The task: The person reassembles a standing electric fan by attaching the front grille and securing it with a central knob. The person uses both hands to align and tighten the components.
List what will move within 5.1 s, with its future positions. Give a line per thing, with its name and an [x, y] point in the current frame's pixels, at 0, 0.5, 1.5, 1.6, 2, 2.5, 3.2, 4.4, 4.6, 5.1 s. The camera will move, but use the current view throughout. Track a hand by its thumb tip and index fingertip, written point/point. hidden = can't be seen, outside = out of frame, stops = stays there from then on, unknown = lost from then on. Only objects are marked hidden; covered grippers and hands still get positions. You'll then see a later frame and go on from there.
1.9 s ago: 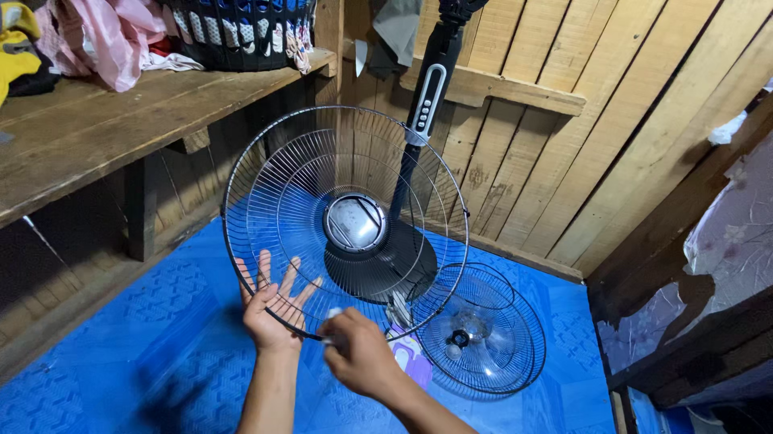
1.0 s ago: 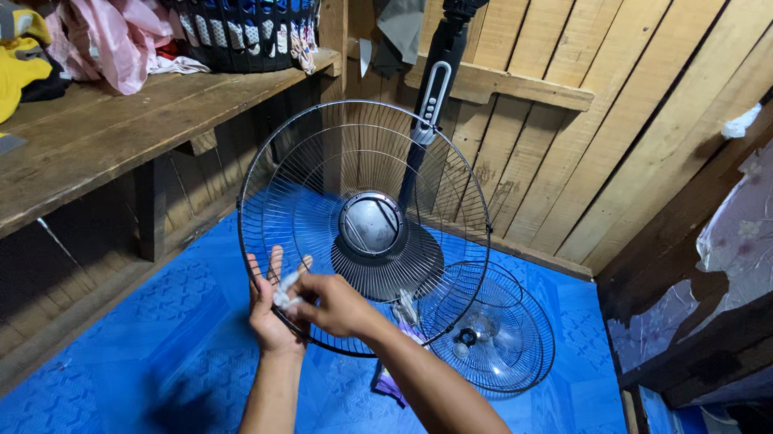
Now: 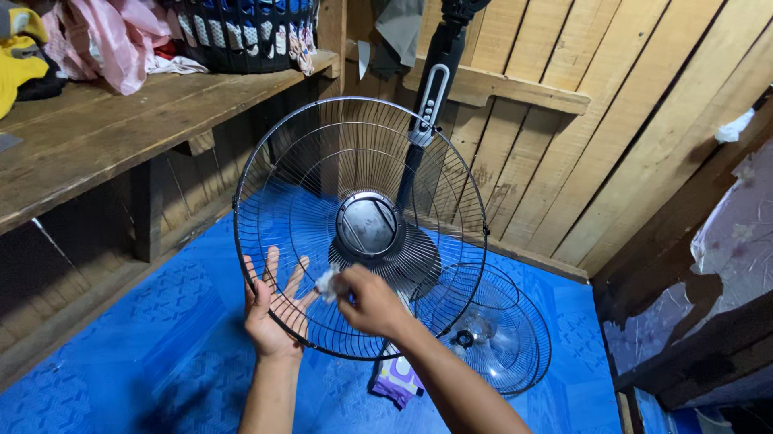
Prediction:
crumpled white wet wipe: [327, 283] [338, 271] [344, 251] [347, 239] [364, 218] [356, 250] [360, 210] [342, 227] [357, 221] [372, 245]
left hand: [256, 281]/[247, 252] [256, 282]/[244, 254] [280, 307]/[248, 258] [281, 308]/[249, 257] [279, 311]/[249, 258] [277, 312]/[238, 260] [277, 318]/[245, 262] [277, 322]/[240, 264] stops
right hand: [341, 300]/[337, 286] [344, 278]/[332, 265] [351, 249]/[350, 242] [352, 232]/[354, 225] [374, 210]/[379, 206] [366, 254]/[377, 249] [372, 204]/[378, 200] [351, 220]/[356, 216] [368, 209]/[374, 203] [383, 250]/[390, 236]

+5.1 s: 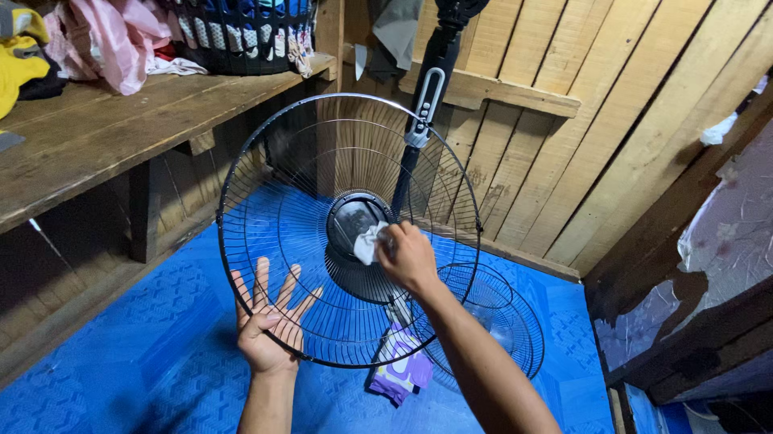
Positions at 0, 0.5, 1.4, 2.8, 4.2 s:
black wire front grille with solid hub: [358, 225] [357, 227] [366, 241] [427, 244] [479, 264]
crumpled white wet wipe: [368, 244] [334, 261] [322, 212] [466, 263] [558, 293]
left hand: [275, 317]/[233, 265] [276, 320]/[235, 267] [277, 325]/[250, 268] [355, 305]/[324, 259] [417, 280]/[406, 260]
right hand: [379, 248]/[387, 235] [342, 274]/[335, 254] [328, 209]/[329, 178] [474, 275]/[479, 260] [559, 298]/[568, 296]

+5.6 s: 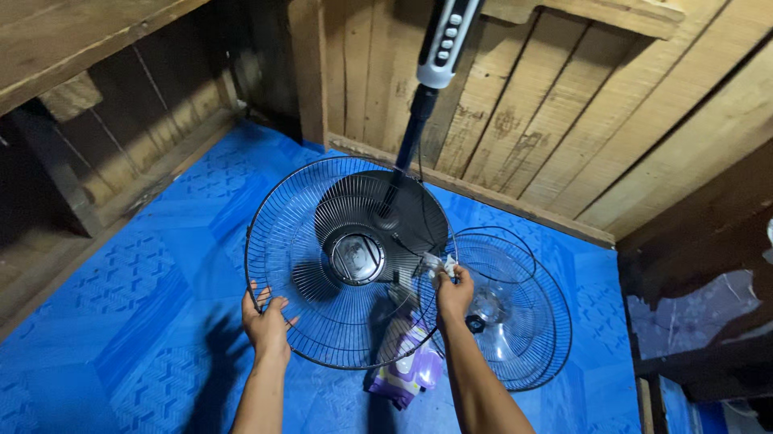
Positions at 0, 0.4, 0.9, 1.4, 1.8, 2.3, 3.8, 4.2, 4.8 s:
black wire front grille with solid hub: [355, 258] [333, 266] [310, 278] [303, 284] [302, 288] stops
crumpled white wet wipe: [441, 265] [414, 268] [384, 272] [373, 276] [361, 280] [353, 286] [404, 279] stops
left hand: [281, 299]/[257, 281] [260, 309]/[234, 293] [249, 322]/[219, 309] [245, 327]/[219, 317] [244, 323]/[218, 320] [255, 327]/[203, 323] [384, 292]/[370, 262] [415, 293]/[402, 260] [465, 302]/[458, 267]
right hand: [443, 274]/[452, 269] [418, 275]/[427, 269] [388, 278]/[396, 271] [374, 280]/[375, 274] [366, 283]/[371, 276] [360, 288]/[363, 279] [415, 289]/[418, 275] [441, 291]/[448, 277] [494, 302]/[503, 289]

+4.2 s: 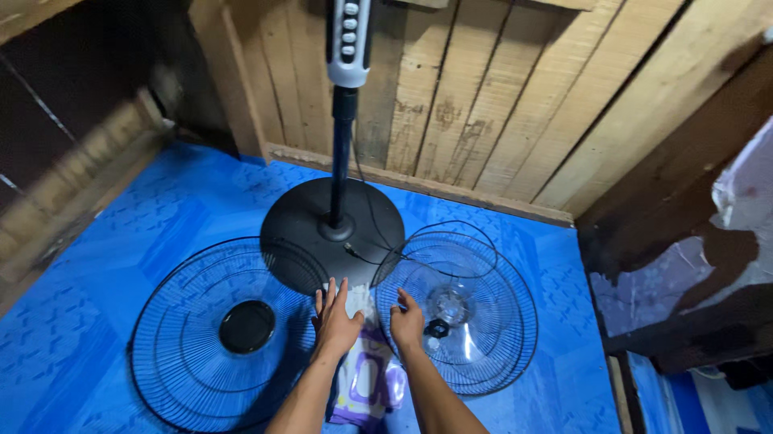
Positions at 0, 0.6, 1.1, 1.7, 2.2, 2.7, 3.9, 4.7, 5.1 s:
clear plastic fan blade: [448, 305] [448, 305] [448, 305] [448, 305] [446, 305] [450, 304] [448, 296] [405, 282] [346, 280]
left hand: [362, 315]/[344, 279] [419, 316]/[408, 278] [451, 321]/[444, 288] [450, 327]/[450, 301] [446, 338]/[442, 315] [440, 335]/[437, 304] [423, 330]/[426, 297] [381, 327]/[369, 293] [322, 333]/[306, 298]
right hand: [394, 305]/[401, 289] [452, 310]/[461, 294] [477, 317]/[487, 302] [471, 330]/[482, 317] [458, 338]/[471, 323] [461, 333]/[473, 320] [459, 326]/[471, 311] [422, 319]/[431, 300] [368, 313]/[372, 292]

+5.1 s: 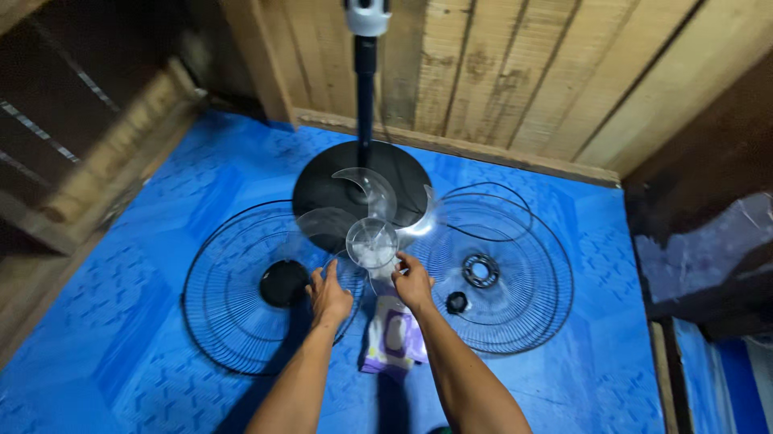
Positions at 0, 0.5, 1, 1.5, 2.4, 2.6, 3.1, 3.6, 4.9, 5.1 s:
clear plastic fan blade: [372, 242] [302, 258] [276, 276] [278, 280] [281, 288] stops
grey round blade cap knob: hidden hidden hidden hidden hidden hidden hidden hidden [426, 278] [403, 274]
left hand: [348, 291]/[332, 258] [288, 311]/[266, 281] [267, 328]/[243, 302] [267, 332]/[247, 309] [354, 293]/[332, 261] [387, 289]/[369, 254] [452, 295]/[442, 261] [478, 309]/[475, 277] [432, 285]/[429, 267] [407, 283]/[404, 263]
right hand: [393, 274]/[397, 254] [327, 288]/[333, 263] [301, 301]/[300, 276] [302, 304]/[302, 279] [368, 281]/[377, 249] [399, 277]/[410, 246] [466, 282]/[479, 257] [490, 293]/[503, 272] [441, 281]/[451, 256] [418, 279]/[426, 253]

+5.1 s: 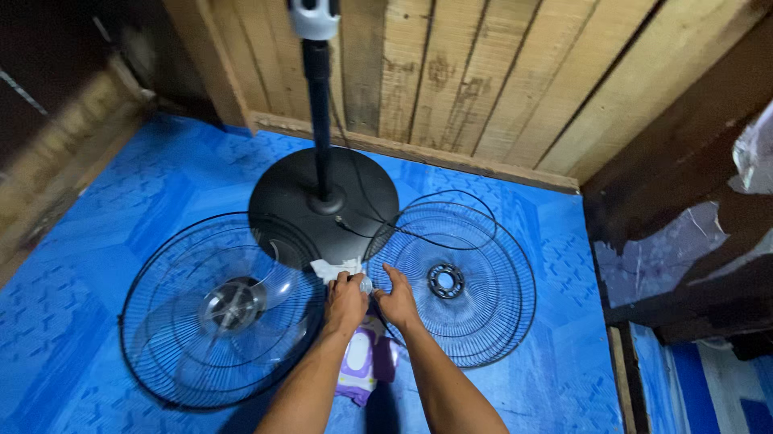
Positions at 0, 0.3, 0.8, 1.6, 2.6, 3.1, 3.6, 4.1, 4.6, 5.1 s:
black plastic lock nut: hidden [299, 283] [230, 295] hidden [217, 317] stops
grey round blade cap knob: [364, 285] [326, 287] [263, 294] [235, 303] [235, 312] stops
left hand: [364, 297]/[362, 276] [323, 300]/[319, 279] [251, 307]/[248, 288] [230, 311]/[209, 284] [332, 286]/[308, 237] [399, 284]/[389, 237] [430, 287]/[425, 241] [441, 293]/[436, 251] [424, 287]/[415, 248] [413, 276]/[386, 248]
right hand: [377, 291]/[386, 263] [341, 292]/[347, 262] [282, 301]/[286, 271] [242, 307]/[245, 273] [354, 270]/[371, 238] [428, 272]/[447, 246] [464, 277]/[483, 255] [494, 294]/[515, 277] [504, 300]/[525, 286] [510, 299]/[539, 291]

